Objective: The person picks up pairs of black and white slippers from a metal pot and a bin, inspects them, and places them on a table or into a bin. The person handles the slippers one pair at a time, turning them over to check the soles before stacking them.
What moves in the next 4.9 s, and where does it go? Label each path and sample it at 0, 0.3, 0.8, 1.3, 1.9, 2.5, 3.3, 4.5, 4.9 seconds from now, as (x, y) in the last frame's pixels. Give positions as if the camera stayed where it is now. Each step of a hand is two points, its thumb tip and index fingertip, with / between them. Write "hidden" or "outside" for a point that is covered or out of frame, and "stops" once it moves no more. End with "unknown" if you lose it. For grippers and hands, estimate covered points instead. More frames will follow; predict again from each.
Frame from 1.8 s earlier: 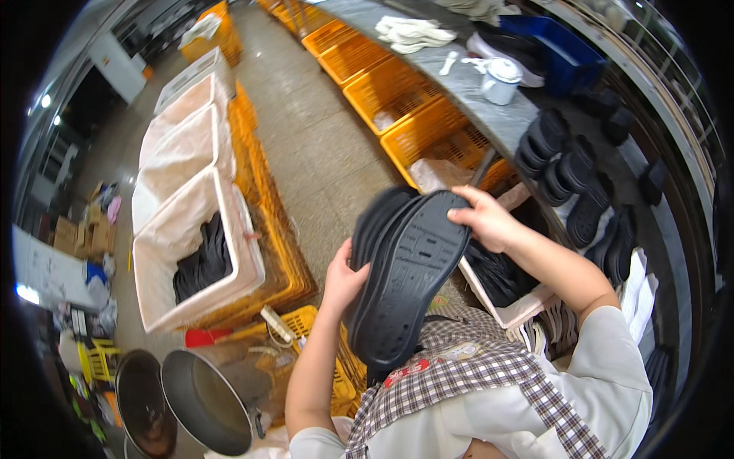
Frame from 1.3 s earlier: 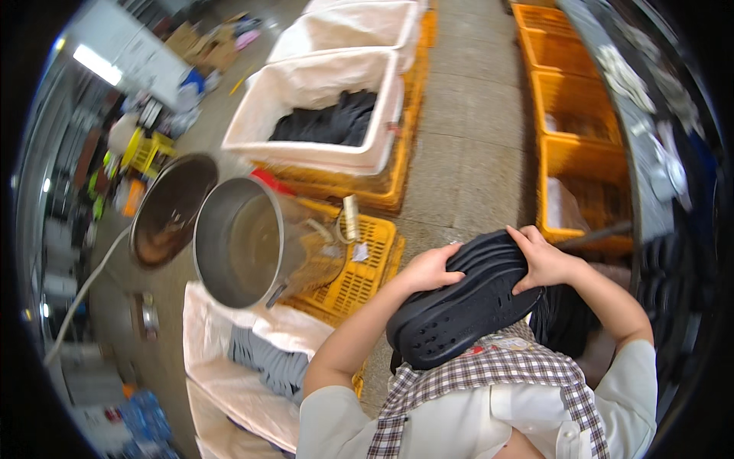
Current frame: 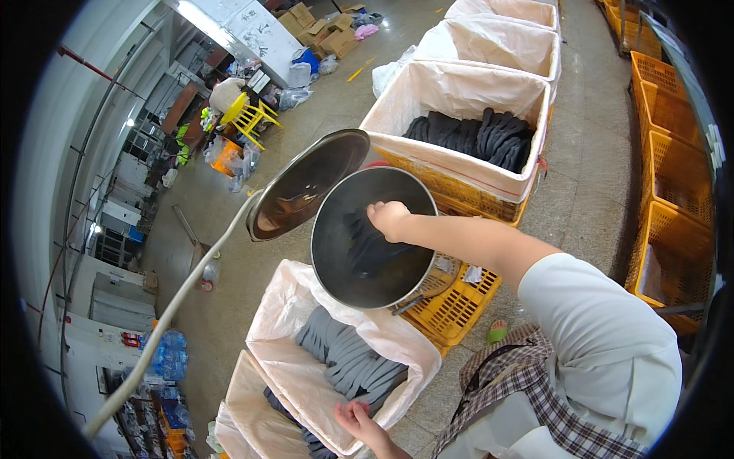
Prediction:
stack of black slipper soles: (369, 243) (378, 253) (386, 253) (380, 214) (419, 170) (662, 304) (611, 350) (628, 348) (628, 348)
stack of black slipper soles: (365, 232) (378, 244) (386, 246) (370, 210) (424, 155) (673, 304) (620, 355) hidden hidden
left hand: (354, 407)/(340, 404) (360, 419)/(351, 415) (364, 413)/(353, 410) (375, 354)/(364, 345) (410, 310)/(402, 298) (554, 312)/(556, 302) (520, 342)/(520, 340) (592, 340)/(599, 331) (599, 337)/(605, 327)
right hand: (389, 233)/(375, 210) (380, 242)/(366, 225) (382, 256)/(367, 241) (384, 201)/(370, 195) (439, 162)/(433, 149) (655, 344)/(670, 339) (599, 365)/(609, 374) unknown

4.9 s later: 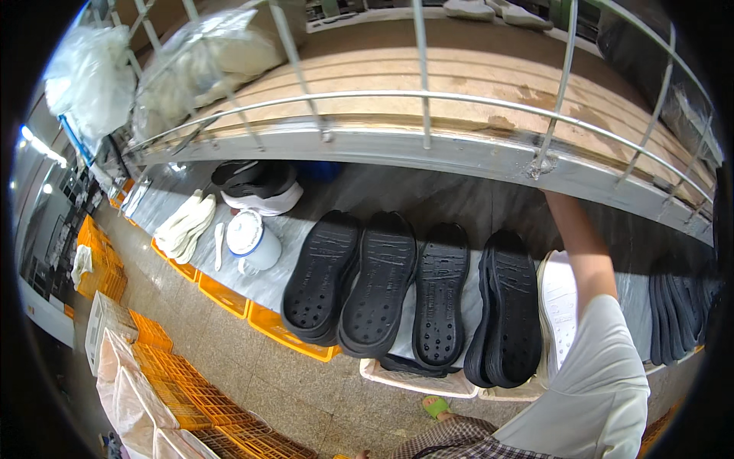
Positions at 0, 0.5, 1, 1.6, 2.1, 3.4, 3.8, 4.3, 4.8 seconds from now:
stack of black slipper soles: (485, 215) (377, 339) outside outside outside outside outside outside outside
left hand: outside/(366, 452) (338, 442)/(311, 411) outside outside outside outside outside outside outside
right hand: (538, 148)/(529, 148) (470, 413)/(460, 363) outside outside outside outside outside outside outside

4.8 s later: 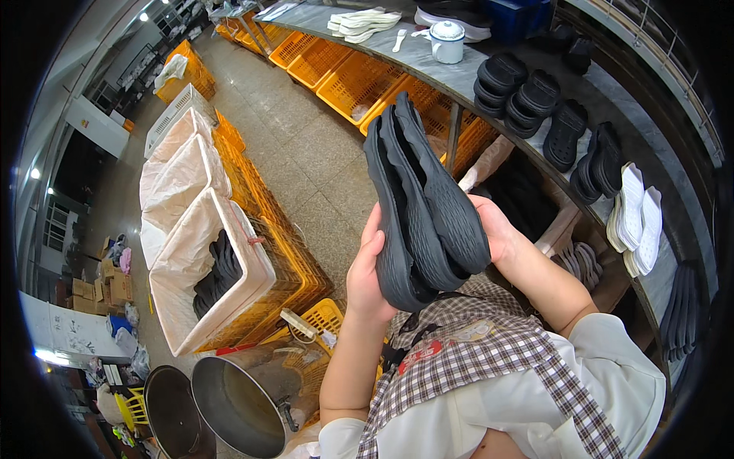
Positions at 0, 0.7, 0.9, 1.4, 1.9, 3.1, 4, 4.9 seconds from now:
stack of black slipper soles: (422, 207) (432, 202) (435, 201) (439, 206) (422, 217) (432, 207) (437, 251) (378, 381)
stack of black slipper soles: (598, 163) (598, 163) (598, 163) (598, 163) (598, 163) (607, 156) (445, 237) (379, 358)
left hand: (380, 231)/(391, 199) (388, 243)/(395, 201) (390, 244)/(397, 202) (403, 241)/(393, 201) (417, 232)/(422, 214) (433, 213)/(413, 199) (417, 261)/(410, 249) (387, 435)/(345, 419)
right hand: (450, 196)/(424, 201) (470, 204)/(437, 212) (474, 207)/(443, 210) (471, 213)/(445, 186) (560, 169)/(573, 148) (617, 151)/(610, 153) (449, 200)/(423, 216) (334, 267)/(329, 261)

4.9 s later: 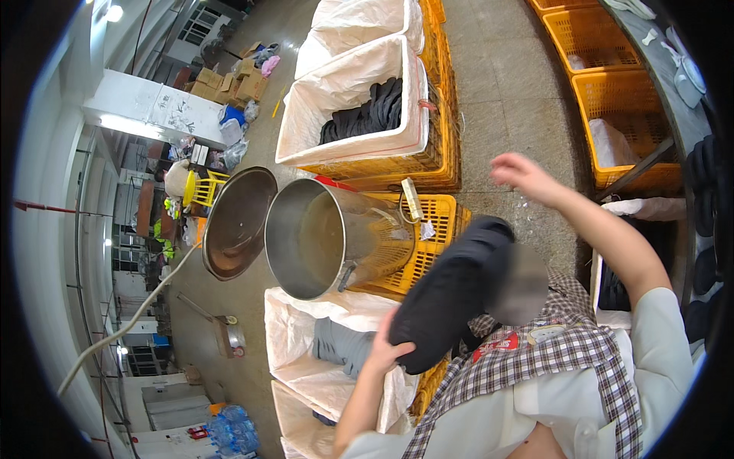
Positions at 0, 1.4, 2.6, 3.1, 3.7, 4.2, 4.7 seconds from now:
stack of black slipper soles: (447, 298) (330, 245) (328, 162) (643, 218) (612, 246) (620, 248) (620, 248)
stack of black slipper soles: (464, 281) (336, 248) (334, 175) (649, 224) (621, 248) (628, 253) (628, 253)
left hand: (413, 347)/(393, 307) (319, 265)/(311, 243) (294, 218)/(267, 200) (622, 221)/(631, 215) (632, 254)/(640, 251) (556, 257)/(562, 238) (494, 227)/(502, 208)
right hand: (498, 181)/(493, 172) (539, 273)/(540, 270) (544, 252)/(552, 220) (608, 254)/(628, 225) (619, 278)/(639, 267) (626, 271)/(646, 266) (636, 250)/(638, 239)

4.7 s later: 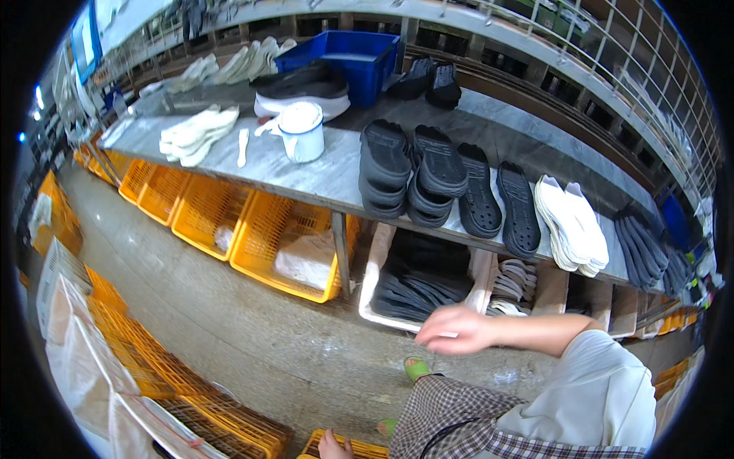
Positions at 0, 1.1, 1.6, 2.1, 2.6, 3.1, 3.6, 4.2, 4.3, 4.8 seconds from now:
stack of black slipper soles: (411, 79) (411, 79) (450, 81) (187, 304) (153, 343) (186, 285) (203, 280) (236, 311) (228, 306) (244, 327)
stack of black slipper soles: (384, 166) (384, 166) (384, 166) (384, 166) (384, 166) (384, 166) (384, 166) (384, 166) (384, 166) (402, 188)
left hand: (347, 440)/(328, 427) (325, 400)/(309, 391) (294, 376)/(282, 361) (190, 323)/(192, 312) (166, 354)/(167, 333) (163, 359)/(156, 324) (167, 335)/(132, 327) (219, 304)/(195, 268) (204, 293)/(181, 273) (208, 302)/(216, 300)
right hand: (433, 342)/(422, 335) (427, 91)/(425, 96) (484, 87)/(467, 93) (255, 342)/(215, 274) (227, 393)/(174, 348) (245, 280)/(235, 278) (261, 273)/(247, 257) (270, 228)/(243, 190) (324, 129)/(317, 113) (395, 138)/(390, 134)

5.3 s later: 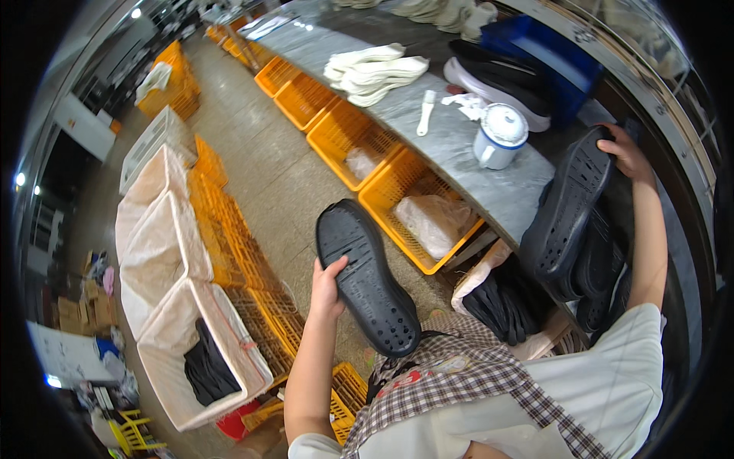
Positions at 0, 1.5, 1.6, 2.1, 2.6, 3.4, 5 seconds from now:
stack of black slipper soles: (367, 278) outside outside outside outside outside (218, 373)
stack of black slipper soles: (568, 212) outside outside outside outside outside (240, 367)
left hand: (342, 258)/(336, 248) outside outside outside outside outside (327, 434)/(335, 432)
right hand: (594, 145)/(585, 126) outside outside outside outside (200, 458)/outside (222, 362)/(205, 361)

